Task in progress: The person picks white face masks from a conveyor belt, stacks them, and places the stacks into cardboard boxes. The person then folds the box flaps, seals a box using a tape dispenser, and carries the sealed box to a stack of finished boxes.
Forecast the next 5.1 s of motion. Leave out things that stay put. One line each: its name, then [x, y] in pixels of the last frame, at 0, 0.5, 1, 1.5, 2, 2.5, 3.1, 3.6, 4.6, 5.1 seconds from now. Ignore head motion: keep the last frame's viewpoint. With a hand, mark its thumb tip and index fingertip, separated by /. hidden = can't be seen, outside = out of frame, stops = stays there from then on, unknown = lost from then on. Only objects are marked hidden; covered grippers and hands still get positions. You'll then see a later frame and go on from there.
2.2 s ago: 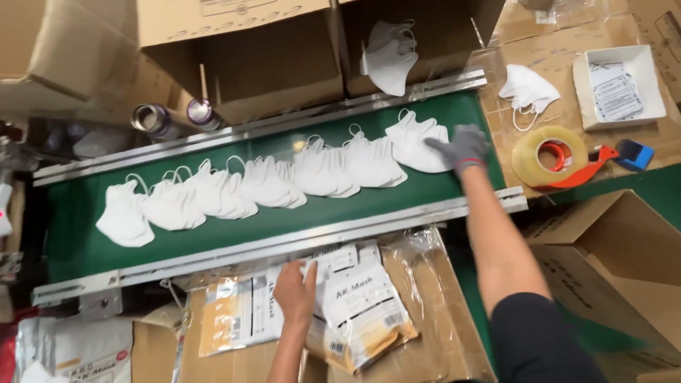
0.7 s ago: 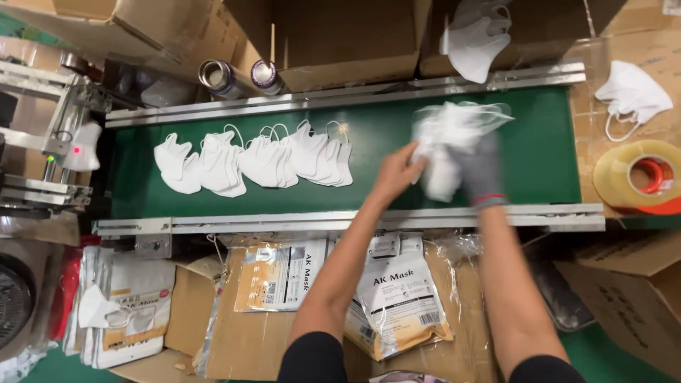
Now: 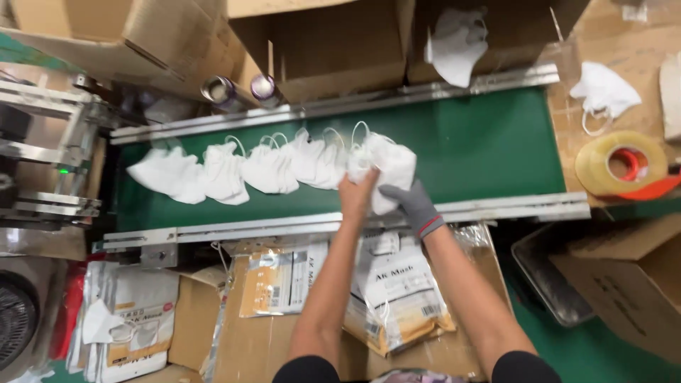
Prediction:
stack of white face masks: [383, 168] [380, 192] [381, 209] [300, 278] [324, 288] hidden hidden hidden hidden hidden
AK Mask pouch: [282, 280] [282, 280] [277, 281] [267, 291] [288, 299] [321, 272] [317, 333] [350, 304] [373, 285] [373, 277]
pile of filled AK Mask pouches: [399, 298] [399, 298] [399, 298] [399, 298] [399, 298] [399, 298] [399, 298] [399, 298] [403, 312] [397, 301]
left hand: [377, 173]/[364, 160] [387, 207]/[376, 183] [295, 279]/[292, 277] [301, 287]/[303, 279] [305, 280]/[305, 277] [325, 287]/[340, 265] [303, 284]/[303, 281] [299, 263]/[308, 273] [371, 298]/[357, 260] [376, 292]/[358, 258]
right hand: [389, 183]/[402, 150] [384, 204]/[388, 170] [387, 214]/[392, 199] [316, 271]/[311, 265] [320, 291]/[328, 269] [334, 271]/[334, 247] [327, 300]/[342, 287] [373, 311]/[374, 295] [389, 306]/[400, 286] [389, 309]/[401, 290]

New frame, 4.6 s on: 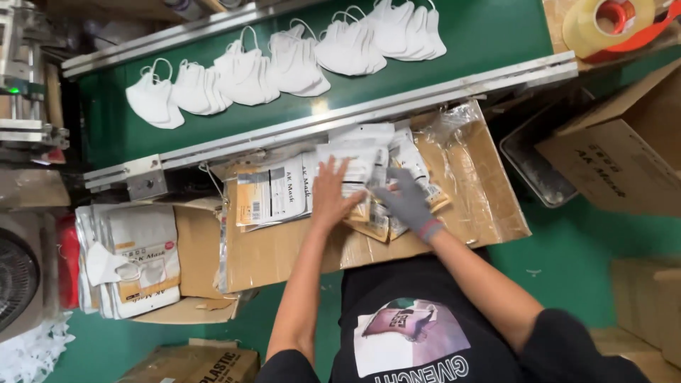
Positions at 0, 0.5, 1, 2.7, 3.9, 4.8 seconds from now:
stack of white face masks: [408, 30] [408, 30] [408, 30] [408, 30] [390, 58] [357, 81]
pile of filled AK Mask pouches: [394, 200] [387, 194] [387, 191] [575, 163] hidden hidden
left hand: [361, 188]/[343, 156] [364, 183]/[343, 155] [367, 183]/[343, 157] [342, 149]/[338, 140] [340, 86]/[337, 82] [355, 104]/[335, 75]
right hand: [378, 189]/[387, 172] [379, 195]/[389, 180] [382, 164]/[392, 161] [600, 121]/[608, 120] [389, 57]/[421, 36] [376, 90]/[373, 47]

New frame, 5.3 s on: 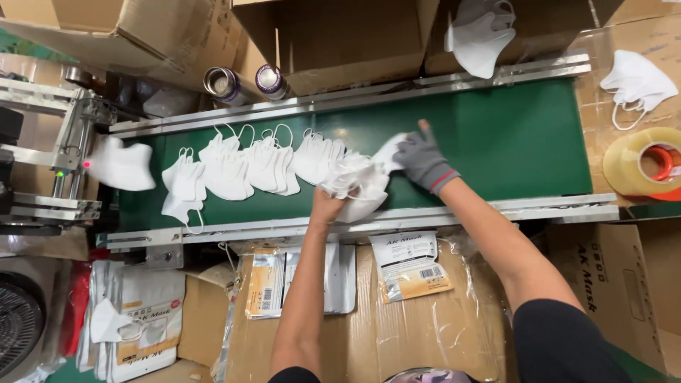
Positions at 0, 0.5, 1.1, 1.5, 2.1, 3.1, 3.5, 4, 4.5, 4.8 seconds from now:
stack of white face masks: [360, 181] [400, 161] [392, 166] [408, 177] [418, 180] [336, 260] [373, 275] hidden hidden hidden
AK Mask pouch: [282, 282] [282, 282] [282, 282] [282, 282] [281, 292] [269, 319] [299, 311] [353, 263] [379, 352] [374, 351]
left hand: [357, 191]/[352, 179] [410, 194]/[387, 158] [407, 182]/[389, 160] [411, 201]/[399, 156] [306, 283]/[308, 283] [311, 295]/[304, 288] [333, 292]/[333, 289] [346, 322]/[352, 312] [371, 324]/[369, 312] [364, 313]/[360, 311]
right hand: [400, 172]/[391, 163] [394, 177]/[390, 167] [432, 190]/[442, 159] [429, 191]/[424, 154] [420, 202]/[425, 189] [336, 275]/[333, 271] [350, 292]/[354, 280] [380, 262]/[368, 249] [396, 308]/[411, 310] [380, 311]/[378, 305]

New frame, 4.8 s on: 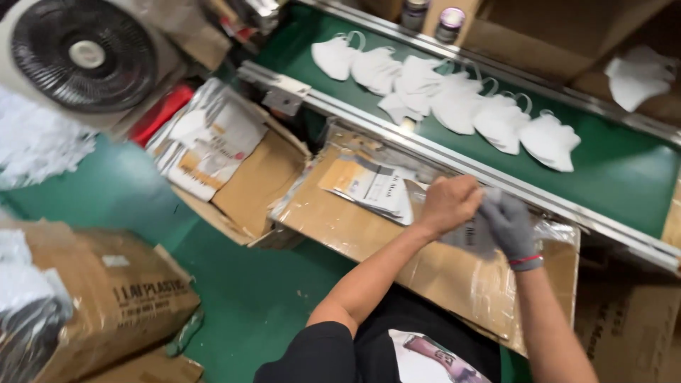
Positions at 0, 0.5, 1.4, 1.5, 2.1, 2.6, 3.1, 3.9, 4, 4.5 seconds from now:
stack of white face masks: [549, 141] [549, 141] [594, 133] [568, 118] [582, 129] [481, 119] [490, 116] [591, 114] [624, 150] [440, 166]
AK Mask pouch: [463, 226] [452, 247] stops
AK Mask pouch: [366, 185] [366, 185] [366, 185] [366, 185] [366, 185] [366, 185] [366, 185] [366, 185] [368, 159] [357, 163]
left hand: [482, 192]/[472, 193] [418, 100]/[417, 92] [503, 68]/[510, 42] [497, 67]/[493, 67] [498, 106]/[493, 100] [490, 115]/[494, 94] [492, 123]/[502, 69] [452, 143]/[448, 138] [399, 158]/[397, 160] [379, 164]/[380, 161]
right hand: [482, 206]/[477, 206] [564, 175]/[571, 185] [604, 115]/[612, 116] [582, 103]/[595, 98] [569, 103]/[583, 96] [499, 112]/[501, 101] [508, 119]/[530, 88] [512, 136]/[535, 118] [504, 145]/[520, 131] [452, 159]/[451, 150]

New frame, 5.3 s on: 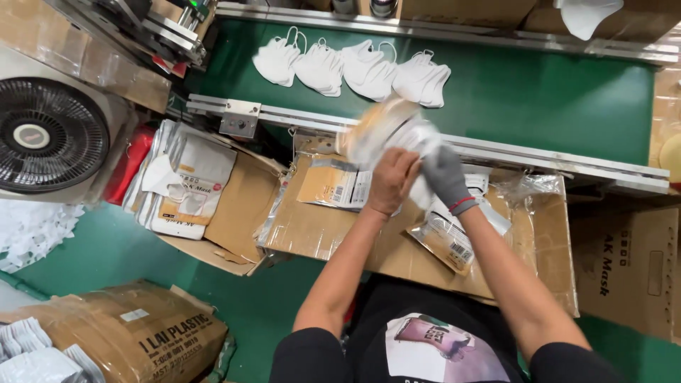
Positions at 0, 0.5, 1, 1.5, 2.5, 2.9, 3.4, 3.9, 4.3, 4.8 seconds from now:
stack of white face masks: [421, 80] [421, 80] [421, 80] [421, 80] [442, 42] [463, 47] [395, 70] [402, 76] [423, 111] [378, 167]
AK Mask pouch: [392, 136] [425, 174] [400, 191] [419, 184] [468, 195] stops
AK Mask pouch: [335, 186] [335, 186] [335, 186] [335, 186] [335, 186] [335, 186] [335, 186] [335, 186] [347, 164] [335, 169]
left hand: [417, 160]/[411, 151] [404, 187]/[406, 196] [400, 155]/[392, 157] [406, 137]/[402, 142] [421, 63]/[418, 65] [355, 56]/[348, 55] [387, 82]/[377, 61] [401, 100]/[396, 73] [365, 179]/[363, 179] [378, 183]/[374, 175]
right hand: [415, 161]/[422, 159] [437, 179]/[429, 163] [408, 168]/[421, 169] [451, 183]/[450, 187] [442, 51]/[446, 39] [465, 55]/[478, 41] [400, 88]/[403, 58] [398, 94]/[408, 61] [431, 108]/[437, 99] [395, 166]/[387, 163]

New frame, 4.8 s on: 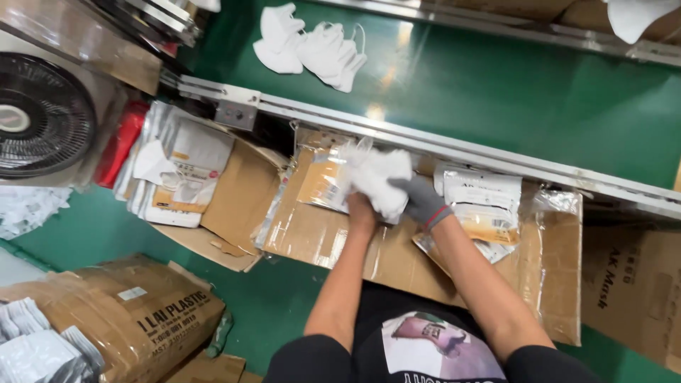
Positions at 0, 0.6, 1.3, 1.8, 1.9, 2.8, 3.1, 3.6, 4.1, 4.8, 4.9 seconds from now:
stack of white face masks: [378, 179] [410, 220] [446, 209] hidden hidden hidden hidden hidden hidden hidden hidden
stack of white face masks: [332, 56] [332, 56] [332, 56] [332, 56] [332, 56] [332, 56] [332, 56] [332, 56] [422, 77] [449, 66] [420, 54]
AK Mask pouch: [332, 181] [369, 180] [404, 165] [445, 187] [443, 202] [402, 206] [543, 212] [475, 204] stops
left hand: [378, 191]/[373, 183] [383, 210]/[383, 197] [442, 210]/[432, 204] [435, 219]/[435, 209] [435, 221]/[425, 205] [379, 161]/[378, 163] [429, 225]/[420, 209] [418, 222]/[419, 210] [399, 64]/[390, 64] [369, 48]/[363, 48] [424, 74]/[415, 79]
right hand: [396, 178]/[388, 172] [421, 213]/[421, 193] [439, 196]/[440, 188] [458, 196]/[457, 177] [447, 209]/[447, 194] [443, 246]/[440, 238] [561, 224]/[563, 204] [519, 201]/[540, 191] [429, 61]/[454, 61] [454, 49]/[455, 47] [432, 51]/[430, 46]

